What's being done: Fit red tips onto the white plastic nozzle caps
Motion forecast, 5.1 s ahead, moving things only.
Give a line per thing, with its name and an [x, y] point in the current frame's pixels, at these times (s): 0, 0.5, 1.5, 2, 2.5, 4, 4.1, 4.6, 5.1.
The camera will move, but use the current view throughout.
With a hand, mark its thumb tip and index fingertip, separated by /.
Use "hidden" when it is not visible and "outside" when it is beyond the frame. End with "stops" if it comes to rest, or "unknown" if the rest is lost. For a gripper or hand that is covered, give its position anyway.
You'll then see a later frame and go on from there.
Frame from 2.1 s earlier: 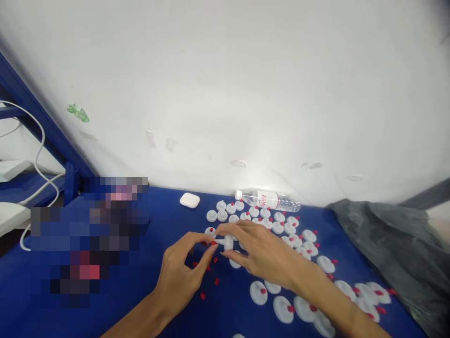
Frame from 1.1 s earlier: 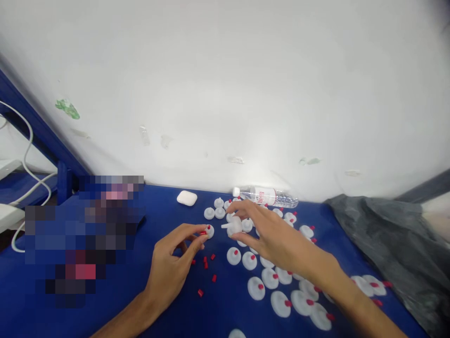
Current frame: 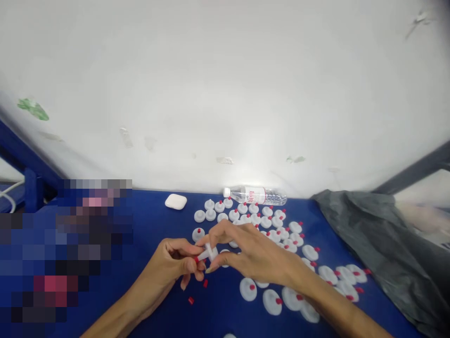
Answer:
white plastic nozzle cap: [210, 252] [213, 256] [203, 257] [191, 224] [189, 234] stops
white plastic nozzle cap: hidden hidden hidden hidden hidden [216, 251] [216, 254] [222, 235] [221, 240]
small red tip: [196, 259] [199, 263] hidden hidden hidden [188, 230] stops
small red tip: hidden hidden hidden hidden hidden [203, 252] [203, 255] [215, 237] [221, 235]
left hand: [207, 260]/[206, 259] [199, 264]/[199, 260] [198, 247]/[193, 276] [183, 229]/[182, 233] [187, 228]/[191, 223] [199, 251]/[210, 255] [198, 253]/[209, 261] [194, 247]/[203, 248] [207, 273]/[209, 279]
right hand: [217, 257]/[211, 250] [216, 263]/[219, 264] unknown

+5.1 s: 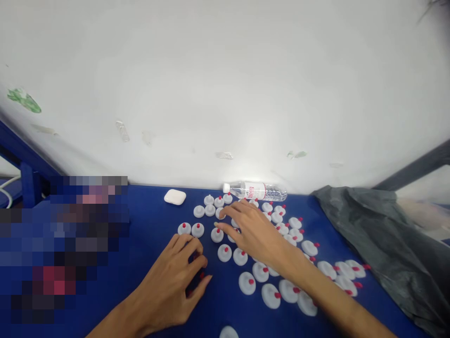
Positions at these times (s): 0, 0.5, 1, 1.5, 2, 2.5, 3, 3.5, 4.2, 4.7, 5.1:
white plastic nozzle cap: [220, 213] [224, 216] [215, 239] [212, 238] [205, 242] [202, 244] [221, 222] stops
white plastic nozzle cap: [234, 210] [234, 210] [234, 210] [234, 210] [234, 210] [234, 210] [234, 210] [234, 210] [219, 245] [211, 244] [211, 254]
small red tip: hidden [201, 245] [199, 240] [197, 238] [195, 242] [205, 234] [214, 226] [223, 219] stops
small red tip: hidden hidden hidden hidden hidden hidden hidden hidden [205, 248] [201, 248] [199, 256]
left hand: [203, 269]/[205, 274] [199, 246]/[204, 245] [196, 242]/[202, 237] [194, 241]/[200, 241] [192, 241]/[201, 249] [189, 242]/[199, 242] [201, 275]/[197, 292] [208, 263]/[204, 264] [201, 250]/[212, 245] [202, 251]/[208, 247] [196, 253]/[205, 266]
right hand: [217, 226]/[217, 221] [218, 223]/[214, 216] [212, 253]/[205, 236] [209, 250]/[211, 244] [214, 246]/[207, 263] [209, 252]/[191, 256] [226, 223]/[219, 221] [239, 218]/[237, 223] [208, 263]/[213, 245] [205, 252]/[205, 249] [203, 256]/[207, 263]

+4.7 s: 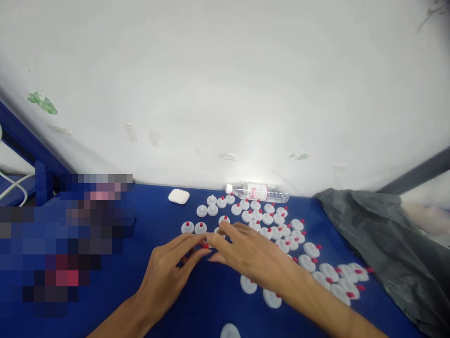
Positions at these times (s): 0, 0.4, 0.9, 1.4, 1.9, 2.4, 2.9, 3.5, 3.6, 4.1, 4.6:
white plastic nozzle cap: [214, 241] [214, 251] [241, 216] hidden hidden hidden [232, 223] stops
white plastic nozzle cap: [212, 209] [212, 209] [212, 209] [212, 209] [224, 224] [215, 238] [205, 239] [205, 242] [205, 243] [203, 250] [206, 245]
small red tip: [205, 245] [203, 253] [233, 215] hidden hidden hidden hidden hidden hidden hidden hidden
left hand: [206, 248]/[211, 244] [200, 250]/[208, 263] [199, 251]/[199, 257] [200, 245]/[204, 250] [193, 233]/[199, 233] [199, 236]/[204, 236] [195, 237]/[200, 254] [193, 239]/[198, 256] [194, 242]/[195, 261] [191, 237]/[192, 264] [191, 245]/[195, 263]
right hand: [209, 249]/[209, 246] [207, 253]/[210, 259] [235, 218]/[234, 216] [225, 221]/[223, 213] [218, 226]/[215, 222] [209, 245]/[212, 241] [218, 247]/[202, 263] [197, 253]/[207, 250] [195, 255]/[208, 249] [201, 259]/[190, 246] [208, 249]/[193, 238]

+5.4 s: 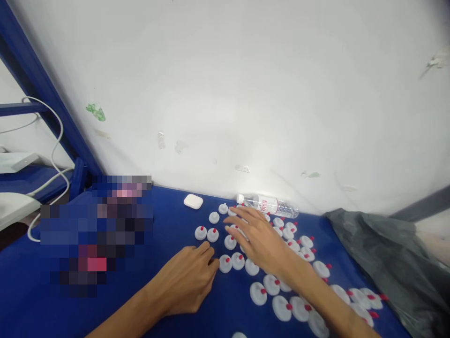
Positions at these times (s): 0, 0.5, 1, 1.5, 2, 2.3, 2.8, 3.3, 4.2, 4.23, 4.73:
white plastic nozzle cap: [223, 208] [230, 212] [234, 248] [230, 246] [224, 251] [225, 249] [234, 224] hidden hidden hidden hidden
white plastic nozzle cap: [214, 217] [214, 217] [214, 217] [214, 217] [214, 217] [214, 217] [214, 217] [214, 217] [225, 242] stops
small red tip: hidden [213, 250] [220, 246] [217, 246] [213, 251] [216, 248] [230, 222] hidden hidden hidden hidden
left hand: [209, 272]/[208, 278] [209, 253]/[214, 256] [217, 249]/[222, 246] [215, 248]/[222, 243] [206, 251]/[218, 259] [211, 248]/[217, 256] [207, 252]/[203, 263] [212, 244]/[215, 241] [212, 232]/[214, 234] [213, 234]/[215, 235] [213, 240]/[218, 243]
right hand: [228, 229]/[222, 224] [226, 219]/[222, 212] [230, 256]/[223, 243] [229, 255]/[225, 249] [226, 260]/[221, 262] [224, 258]/[218, 258] [233, 227]/[226, 221] [227, 218]/[219, 213] [224, 250]/[216, 238] [223, 252]/[216, 239] [227, 251]/[224, 247]

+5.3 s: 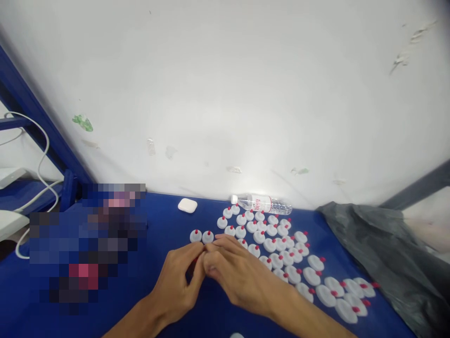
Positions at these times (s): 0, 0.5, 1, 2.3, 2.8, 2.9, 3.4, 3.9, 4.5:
white plastic nozzle cap: [225, 243] [225, 243] [225, 243] [236, 244] [242, 249] [243, 250] [249, 254] stops
white plastic nozzle cap: [220, 266] [220, 266] [220, 266] [239, 260] [246, 265] [247, 266] [254, 271] stops
white plastic nozzle cap: [209, 260] [200, 273] [204, 273] [227, 261] [233, 264] [234, 265] [240, 267] stops
small red tip: [206, 256] [203, 269] [204, 270] hidden hidden hidden hidden hidden hidden
bunch of white nozzle caps with red tips: [278, 259] [278, 259] [286, 266] [272, 251] [263, 250] [263, 251] [264, 252] [261, 258] [261, 258]
left hand: [203, 254]/[201, 274] [208, 263]/[196, 283] [205, 239]/[206, 215] [233, 242]/[233, 220] unknown
right hand: [209, 268]/[201, 274] [347, 228]/[324, 230] [342, 255]/[317, 239] [302, 225]/[286, 220] [290, 239]/[277, 224] [289, 239]/[277, 224] [299, 234]/[279, 224] stops

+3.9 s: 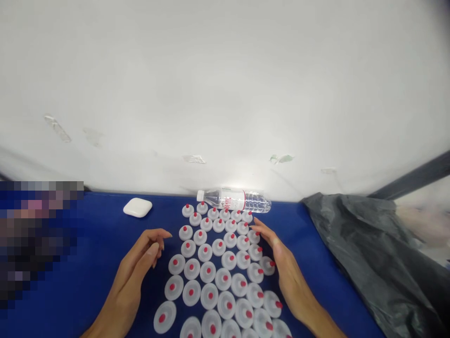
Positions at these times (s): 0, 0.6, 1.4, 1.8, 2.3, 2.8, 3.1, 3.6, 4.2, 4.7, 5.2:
left hand: [154, 241]/[165, 238] [164, 240]/[169, 251] [166, 242]/[169, 250] [166, 243]/[170, 251] [166, 243]/[170, 251] [167, 243]/[169, 249] [167, 245]/[171, 253] [170, 247]/[173, 255] [172, 249]/[173, 258] [170, 247]/[173, 256] [168, 247]/[172, 256]
right hand: [273, 242]/[252, 230] [272, 241]/[251, 231] [269, 241]/[250, 231] [260, 252]/[246, 232] [268, 242]/[250, 231] [267, 242]/[250, 231] [265, 241]/[250, 230] [252, 244]/[246, 231] stops

